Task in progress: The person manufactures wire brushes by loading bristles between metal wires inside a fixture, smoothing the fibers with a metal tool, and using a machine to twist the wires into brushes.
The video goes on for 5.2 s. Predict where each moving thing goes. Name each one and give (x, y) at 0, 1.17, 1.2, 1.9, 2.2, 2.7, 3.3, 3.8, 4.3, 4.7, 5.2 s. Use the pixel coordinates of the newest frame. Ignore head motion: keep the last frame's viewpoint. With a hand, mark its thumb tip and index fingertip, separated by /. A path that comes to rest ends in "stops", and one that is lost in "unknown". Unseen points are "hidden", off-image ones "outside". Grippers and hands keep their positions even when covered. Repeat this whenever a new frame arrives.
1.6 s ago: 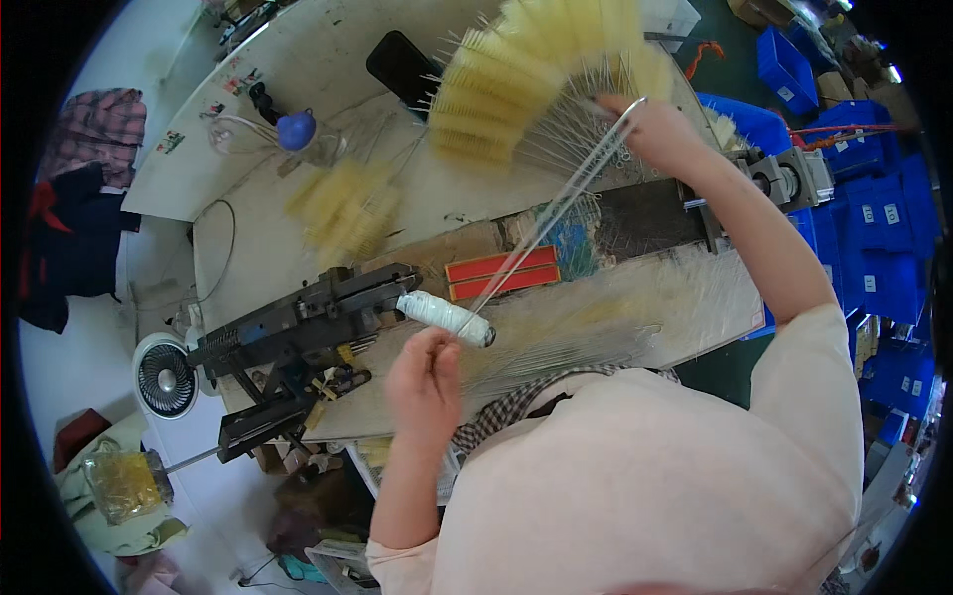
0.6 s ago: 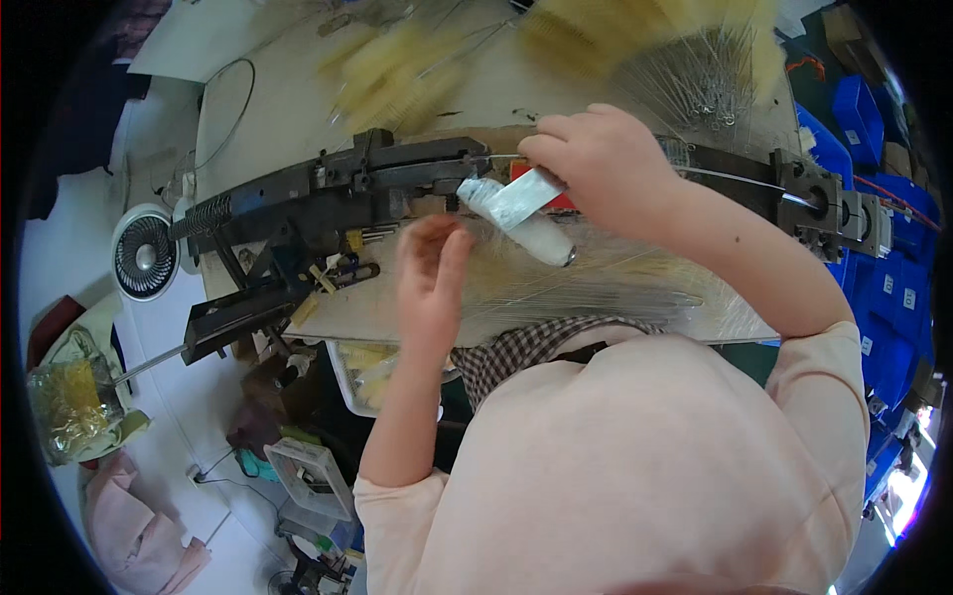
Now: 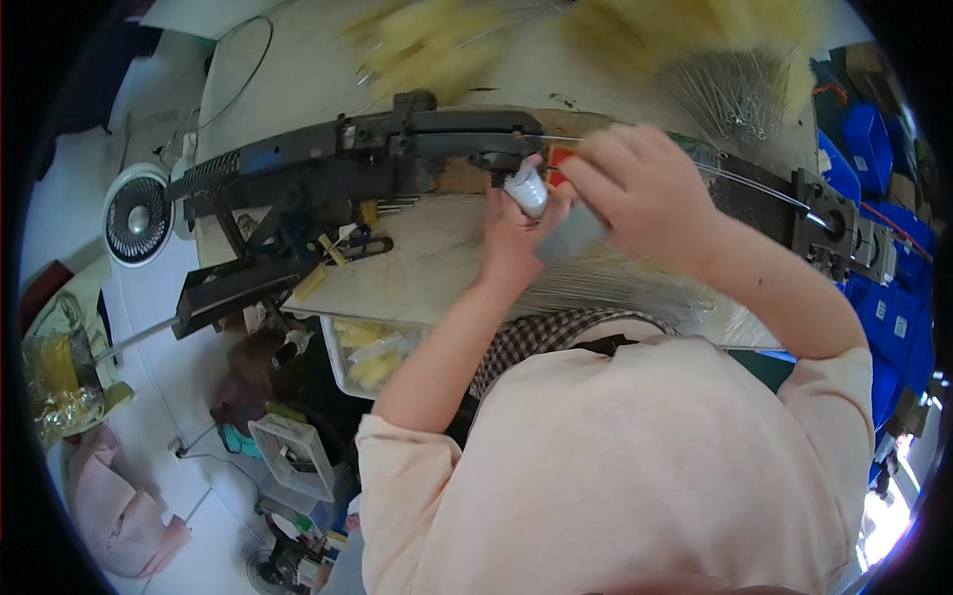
flat metal scraper: (570, 235) (761, 96) (754, 88) (690, 116) (699, 111) (624, 147) (601, 183) (595, 169) (602, 147) (605, 151) (680, 131)
red and yellow bristle tray: (558, 164) (651, 72) (644, 66) (620, 155) (619, 152) (609, 147) (594, 146) (574, 143) (580, 140) (580, 143) (605, 152)
bunch of yellow bristles: hidden (731, 224) (737, 216) (593, 157) (594, 154) (598, 147) (615, 148) (586, 145) (602, 144) (602, 148) (629, 155)
left hand: (567, 201)/(530, 159) (694, 219)/(681, 243) (732, 224)/(714, 248) (589, 144)/(620, 169) (534, 128)/(616, 136) (515, 122)/(618, 129) (514, 123)/(601, 124) (519, 118)/(603, 124) (513, 125)/(612, 128) (516, 122)/(600, 126) (585, 151)/(611, 139)
right hand: (587, 197)/(566, 157) (746, 142)/(741, 128) (740, 130)/(735, 116) (677, 133)/(669, 142) (730, 142)/(720, 125) (686, 169)/(670, 156) (686, 200)/(667, 182) (668, 185)/(657, 176) (680, 173)/(657, 152) (686, 171)/(666, 153) (742, 164)/(727, 140)

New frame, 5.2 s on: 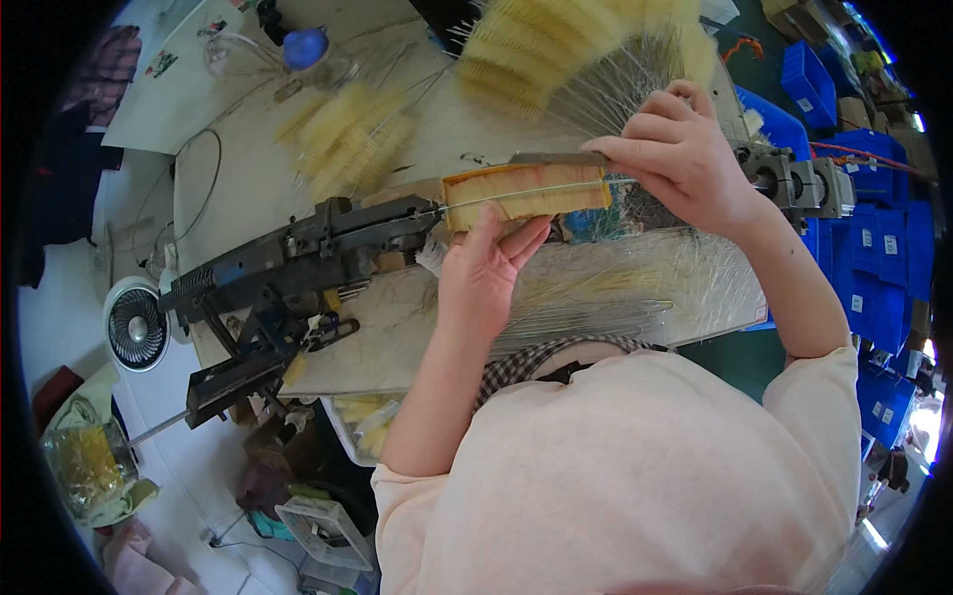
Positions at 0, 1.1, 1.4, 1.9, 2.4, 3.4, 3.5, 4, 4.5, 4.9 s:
flat metal scraper: (558, 158) (503, 194) (508, 243) (526, 184) (557, 169) (503, 190) (507, 187) (584, 186) (579, 175) (577, 175)
red and yellow bristle tray: (527, 192) (504, 189) (517, 188) (521, 187) (524, 188) (510, 187) (513, 185) (518, 187) stops
bunch of yellow bristles: (527, 195) (497, 198) (505, 196) (515, 195) (528, 194) (504, 200) (509, 197) (536, 188) (530, 191) (525, 191)
left hand: (482, 207)/(511, 185) (413, 206)/(499, 176) (411, 207)/(504, 178) (417, 200)/(506, 174) (408, 205)/(495, 179) (412, 200)/(502, 172) (414, 199)/(504, 171) (412, 204)/(490, 178) (425, 197)/(498, 179) (431, 193)/(503, 177)
right hand: (631, 164)/(603, 149) (579, 189)/(557, 181) (572, 232)/(544, 222) (592, 183)/(573, 174) (630, 177)/(609, 163) (573, 188)/(550, 178) (578, 185)/(559, 175) (636, 249)/(616, 208) (627, 257)/(597, 194) (626, 259)/(596, 194)

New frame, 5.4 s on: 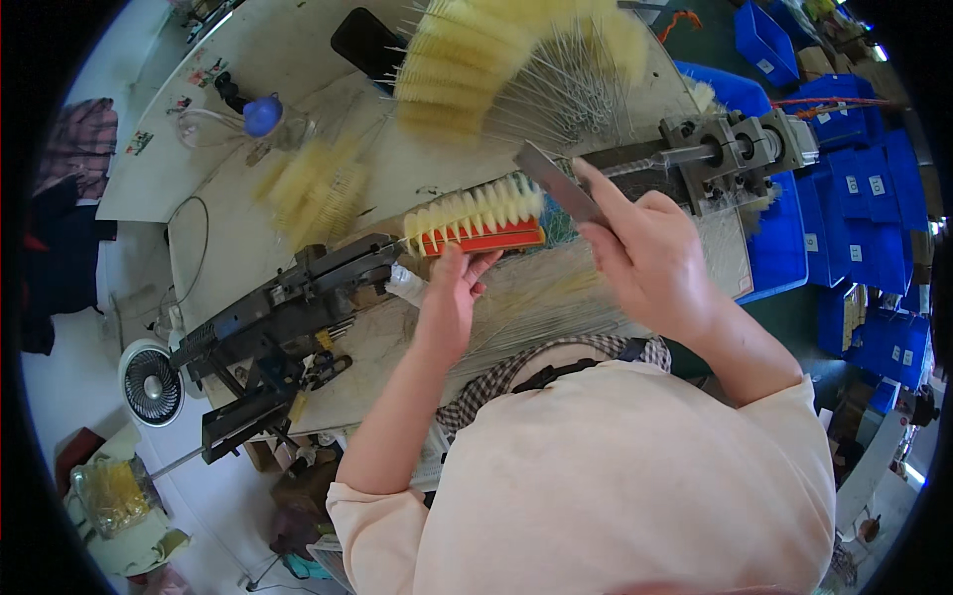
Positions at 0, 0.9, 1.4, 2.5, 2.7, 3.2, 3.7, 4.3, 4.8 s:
flat metal scraper: (558, 184) (598, 287) (823, 163) (598, 168) (613, 148) (665, 74) (441, 293) (426, 255) (469, 310)
white-wrapped clamp handle: (408, 284) (408, 284) (408, 284) (375, 313) (419, 280) (419, 280) (419, 280) (445, 282) (419, 278)
folded wire brush stem: (558, 181) (558, 181) (558, 181) (544, 129) (511, 123) (518, 118) hidden hidden hidden
folded wire brush stem: hidden hidden (668, 218) (581, 199) (568, 197) (588, 200) (484, 208) stops
bunch of yellow bristles: (474, 211) (474, 211) (474, 211) (480, 127) (445, 119) (449, 112) hidden hidden hidden
left hand: (441, 239)/(470, 228) (276, 464)/(290, 453) (460, 356)/(427, 305) (422, 337)/(369, 313) (468, 321)/(441, 300) (492, 255)/(484, 248) (392, 300)/(387, 276) (446, 274)/(434, 257) (445, 279)/(406, 255)
right hand: (588, 234)/(577, 172) (623, 273)/(607, 261) (773, 174)/(752, 160) (622, 151)/(612, 140) (611, 91)/(600, 80) (673, 75)/(633, 42) (466, 258)/(445, 248) (439, 237)/(426, 235) (481, 292)/(434, 266)

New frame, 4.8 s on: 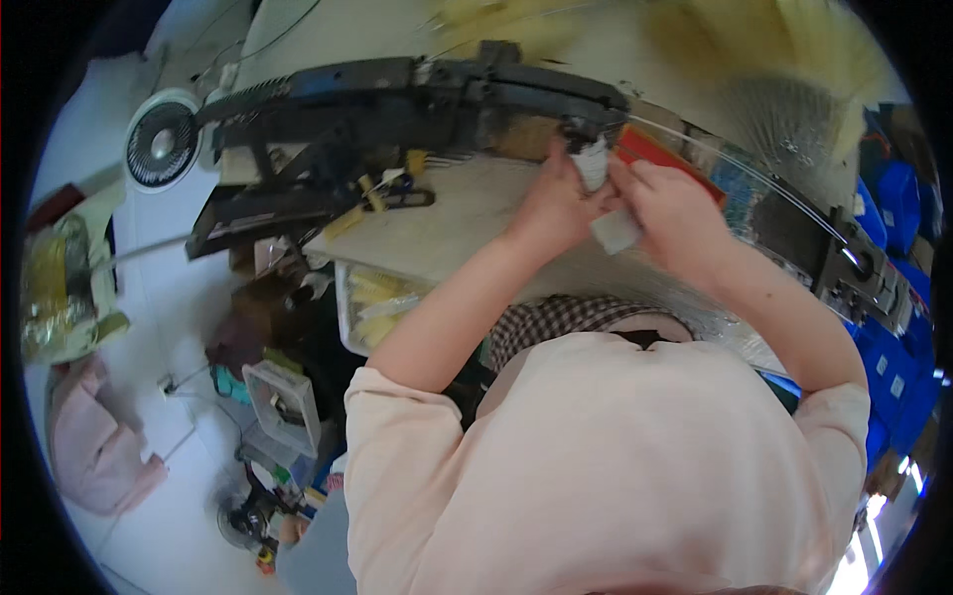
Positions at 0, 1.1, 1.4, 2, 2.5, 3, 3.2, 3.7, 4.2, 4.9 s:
flat metal scraper: (616, 229) (813, 135) (746, 165) (761, 123) (704, 148) (690, 140) (670, 133) (704, 127) (726, 157) (747, 160)
red and yellow bristle tray: (667, 161) (726, 93) (682, 143) (696, 152) (695, 145) (679, 138) (665, 135) (684, 146) stops
bunch of yellow bristles: hidden (776, 182) (674, 143) (679, 146) (686, 146) (684, 143) (670, 141) (698, 152) (693, 151) (721, 151)
left hand: (616, 184)/(581, 131) (773, 196)/(768, 220) (662, 155)/(676, 184) (596, 96)/(681, 126) (602, 92)/(686, 123) (613, 94)/(682, 123) (605, 92)/(677, 121) (596, 93)/(683, 123) (600, 94)/(670, 122) (602, 94)/(674, 121)
right hand: (636, 220)/(613, 163) (799, 161)/(791, 132) (762, 175)/(748, 142) (797, 158)/(795, 137) (762, 186)/(749, 167) (753, 175)/(748, 165) (738, 175)/(727, 162) (767, 179)/(757, 156) (779, 198)/(769, 178) (790, 177)/(787, 161)

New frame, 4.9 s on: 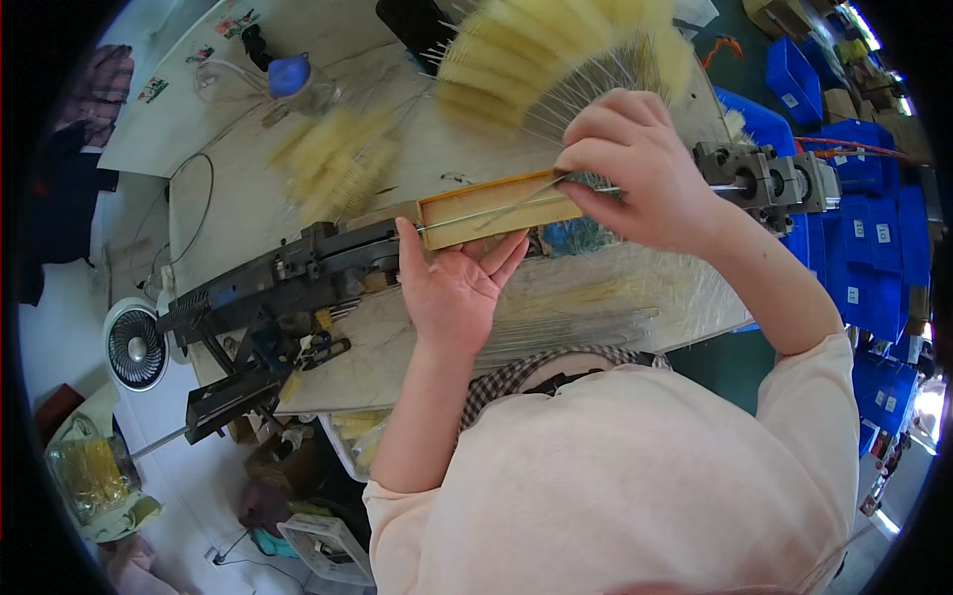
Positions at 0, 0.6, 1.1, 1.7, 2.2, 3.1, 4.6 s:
flat metal scraper: (524, 201) (554, 189) (557, 191) (631, 261) (640, 320) (489, 276) hidden
red and yellow bristle tray: (499, 205) (492, 209) (495, 207) (500, 239) stops
folded wire brush stem: hidden hidden hidden hidden hidden (370, 264) (613, 187)
bunch of yellow bristles: (496, 211) (493, 216) (496, 215) (534, 203) stops
left hand: (397, 221)/(479, 194) (397, 223)/(469, 195) (418, 215)/(484, 199) (377, 344)/(395, 321) (262, 435)/(274, 423) (418, 337)/(433, 322) (515, 239)/(508, 237)
right hand: (576, 182)/(564, 171) (610, 275)/(574, 206) (605, 267)/(576, 205) (648, 280)/(643, 258) (662, 322)/(656, 310) (493, 293)/(505, 276) (720, 23)/outside

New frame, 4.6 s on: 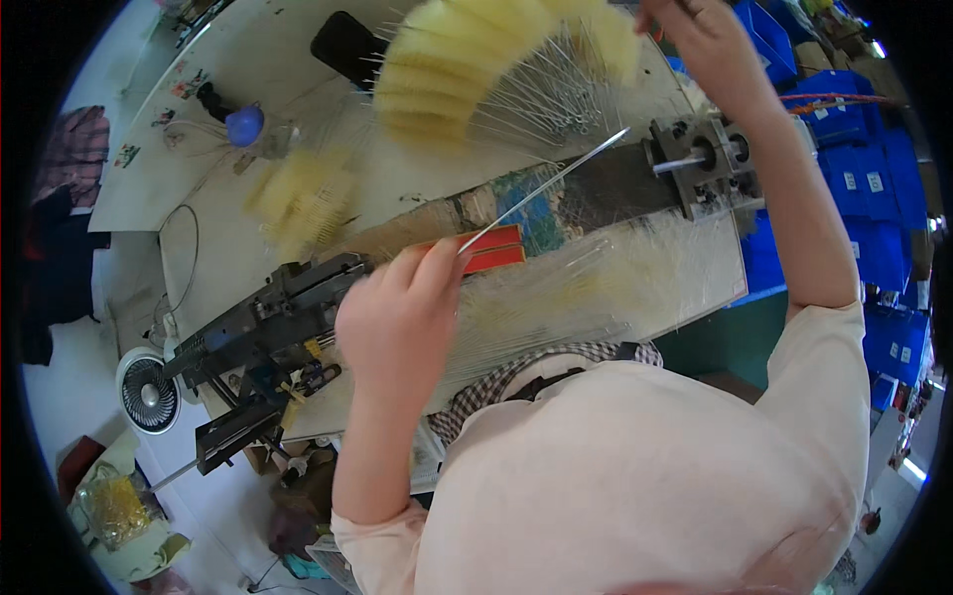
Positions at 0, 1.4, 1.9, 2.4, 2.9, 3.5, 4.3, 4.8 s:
flat metal scraper: hidden (425, 304) (502, 300) (533, 246) (525, 127) (486, 164) (449, 224) (442, 227)
red and yellow bristle tray: (491, 248) (491, 248) (488, 221) (535, 253) (476, 146) (495, 213) (475, 214) (464, 218)
folded wire brush stem: (543, 187) (458, 223) stops
bunch of yellow bristles: hidden hidden hidden (314, 390) (529, 182) (425, 246) (431, 236) (434, 235)
left hand: (457, 256)/(448, 255) (436, 287)/(403, 269) (368, 334)/(382, 326) (318, 391)/(336, 390) (544, 203)/(556, 229) (397, 241)/(451, 230) (348, 260)/(431, 215) (352, 259)/(429, 215)
right hand: outside (428, 267)/(404, 255) (507, 276)/(449, 258) (553, 242)/(537, 230) (524, 164)/(514, 144) (484, 182)/(491, 190) (513, 205)/(492, 201) (509, 213)/(483, 210)

